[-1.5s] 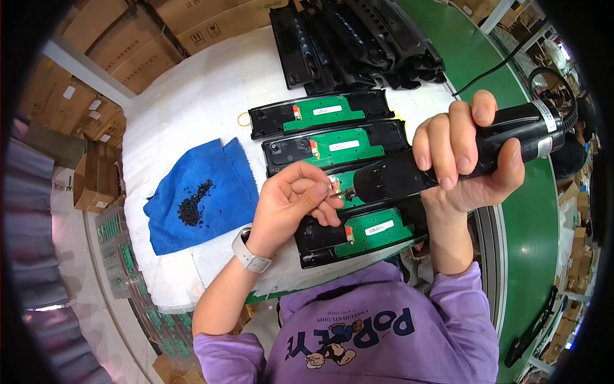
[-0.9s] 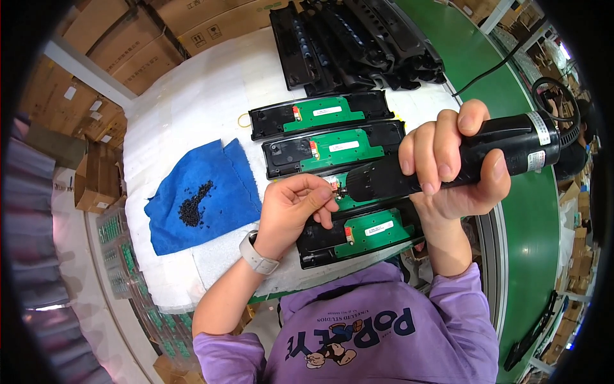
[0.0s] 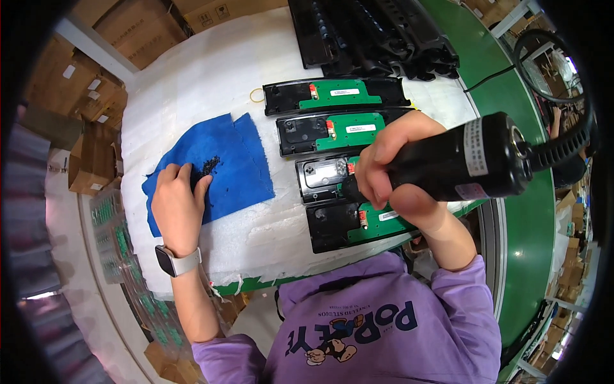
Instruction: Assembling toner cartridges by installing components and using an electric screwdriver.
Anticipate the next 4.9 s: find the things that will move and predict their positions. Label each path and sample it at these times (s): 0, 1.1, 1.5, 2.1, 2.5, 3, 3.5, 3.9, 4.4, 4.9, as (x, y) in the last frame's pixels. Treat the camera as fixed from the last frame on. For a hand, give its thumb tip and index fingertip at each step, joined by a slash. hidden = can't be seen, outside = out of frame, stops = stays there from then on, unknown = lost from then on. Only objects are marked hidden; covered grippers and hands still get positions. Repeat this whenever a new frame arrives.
black electric screwdriver: (436, 166) (482, 157) (485, 147) (484, 149) (499, 170) (489, 186) (494, 173) (483, 189) (497, 154) (468, 149)
left hand: (200, 179)/(188, 170) (285, 156)/(296, 156) (345, 182)/(352, 179) (344, 207)/(350, 188) (325, 177)/(333, 173) (321, 162)/(327, 161) (321, 169)/(327, 163) (321, 168)/(327, 165) (322, 172)/(323, 160) (333, 186)/(335, 176)
right hand: (372, 188)/(377, 149) (504, 174)/(471, 120) (531, 143)/(505, 109) (527, 141)/(500, 109) (488, 188)/(474, 149) (468, 208)/(461, 172) (473, 197)/(464, 163) (451, 211)/(454, 181) (535, 171)/(502, 125) (522, 148)/(484, 106)

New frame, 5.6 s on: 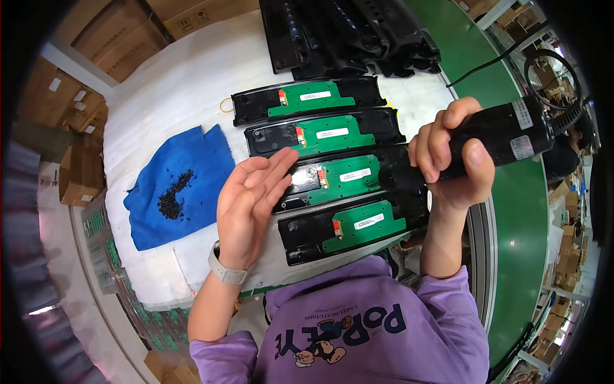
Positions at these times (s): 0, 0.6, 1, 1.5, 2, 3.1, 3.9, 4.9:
black electric screwdriver: (472, 144) (468, 141) (456, 148) (455, 154) (441, 154) (492, 159) (499, 160) (449, 113)
black plastic panel with green circuit board: (345, 178) (345, 178) (345, 178) (345, 178) (345, 178) (345, 176) (342, 176) (336, 131)
left hand: (259, 173)/(270, 159) (263, 170)/(277, 161) (265, 171)/(271, 176) (305, 201)/(303, 204) (313, 207)/(308, 204) (310, 208)/(307, 189) (315, 211)/(305, 191) (295, 161)/(314, 126)
right hand: (479, 150)/(448, 117) (455, 147)/(435, 120) (401, 162)/(409, 147) (518, 150)/(476, 108) (502, 146)/(457, 109) (489, 168)/(469, 135) (491, 177)/(478, 138) (442, 127)/(450, 117)

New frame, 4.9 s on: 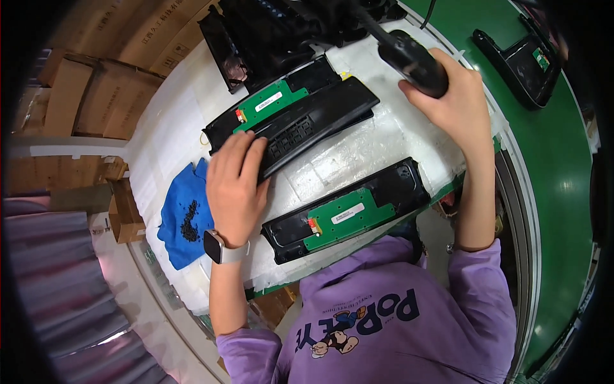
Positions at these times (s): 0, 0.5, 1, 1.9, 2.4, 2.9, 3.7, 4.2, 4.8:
black electric screwdriver: (414, 63) (392, 70) (411, 67) (467, 50) (154, 157) (182, 135) (244, 161) (244, 166) (237, 170)
black plastic panel with green circuit board: (299, 130) (297, 144) stops
black plastic panel with green circuit board: (342, 215) (337, 197) (312, 196) stops
left hand: (264, 174)/(263, 140) (335, 232)/(328, 200) (265, 214)/(258, 208) (175, 198)/(183, 197) (243, 175)/(255, 175) (244, 190)/(256, 181) (256, 186)/(264, 186) (274, 191)/(277, 183) (271, 191)/(272, 182)
right hand: (410, 85)/(420, 67) (397, 87)/(406, 70) (405, 80)/(417, 60) (438, 42)/(430, 9) (91, 168)/(117, 65) (184, 103)/(144, 68) (238, 205)/(220, 150) (232, 214)/(222, 158) (215, 225)/(228, 173)

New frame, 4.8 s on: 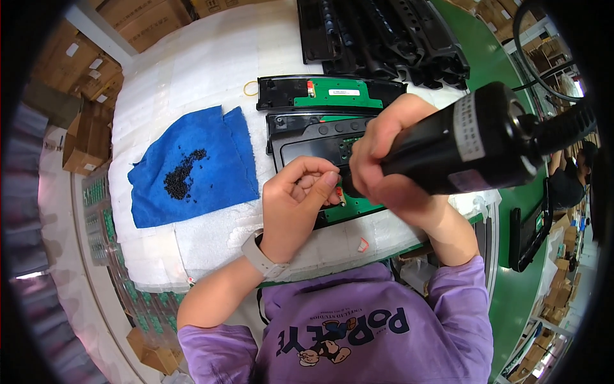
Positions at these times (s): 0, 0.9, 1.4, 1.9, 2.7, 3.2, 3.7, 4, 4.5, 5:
black electric screwdriver: (441, 149) (471, 135) (482, 133) (477, 129) (498, 150) (488, 153) (490, 149) (472, 169) (456, 194) (492, 160)
left hand: (334, 177)/(334, 169) (338, 182)/(336, 179) (330, 172)/(335, 173) (323, 169)/(333, 168) (331, 178)/(333, 175) (343, 184)/(346, 186) (319, 170)/(328, 160) (314, 166)/(326, 161) (303, 161)/(314, 162) (343, 186)/(341, 178)
right hand: (356, 188)/(382, 139) (532, 127)/(506, 89) (522, 124)/(480, 88) (440, 147)/(427, 115) (540, 163)/(505, 118) (537, 151)/(511, 111) (491, 177)/(448, 134) (431, 210)/(417, 157) (393, 245)/(401, 196) (546, 161)/(527, 126)

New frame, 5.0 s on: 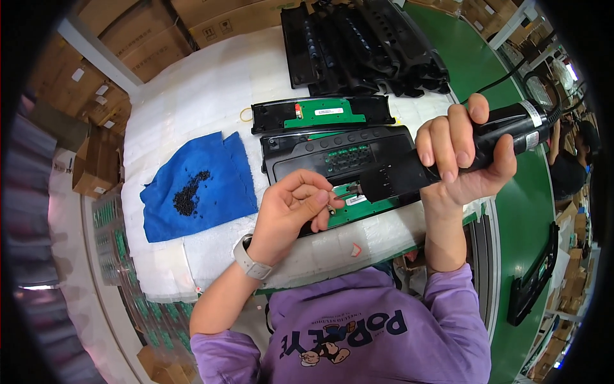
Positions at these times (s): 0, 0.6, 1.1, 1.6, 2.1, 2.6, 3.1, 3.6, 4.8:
black electric screwdriver: (456, 151) (447, 152) (431, 206) (422, 224) (426, 207) (421, 235) (459, 169) (456, 168) (443, 125)
left hand: (329, 194)/(327, 188) (338, 211)/(335, 196) (311, 183)/(322, 178) (298, 174)/(314, 179) (319, 186)/(322, 183) (315, 178)/(326, 185) (331, 193)/(334, 188) (338, 208)/(338, 202) (185, 181)/(181, 181)
right hand: (515, 141)/(484, 110) (498, 132)/(461, 106) (402, 264)/(393, 215) (385, 276)/(385, 231) (403, 258)/(391, 205) (372, 283)/(380, 241) (521, 176)/(489, 137) (511, 171)/(480, 137) (397, 144)/(403, 131)

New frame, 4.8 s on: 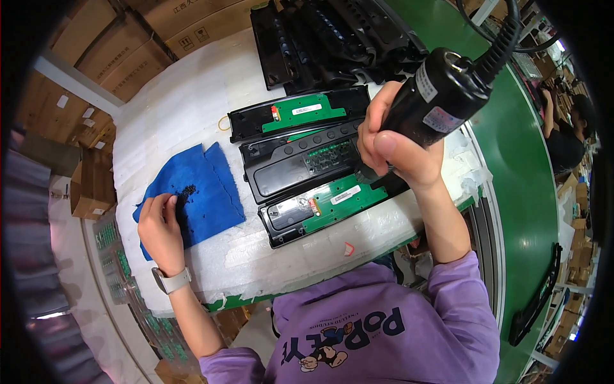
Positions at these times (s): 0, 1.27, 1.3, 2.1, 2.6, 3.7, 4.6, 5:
black electric screwdriver: (422, 113) (467, 176) (466, 176) (460, 148) (431, 149) (447, 161) (443, 159) (450, 174)
left hand: (172, 199)/(168, 199) (314, 206)/(321, 197) (314, 206)/(320, 197) (312, 204)/(317, 197) (305, 197)/(308, 196) (314, 209)/(319, 201) (313, 213)/(318, 212) (304, 201)/(310, 195)
right hand: (370, 140)/(379, 124) (519, 202)/(483, 142) (519, 203)/(482, 142) (487, 152)/(439, 116) (376, 178)/(385, 149) (502, 164)/(460, 123) (489, 147)/(450, 118) (441, 203)/(416, 154)

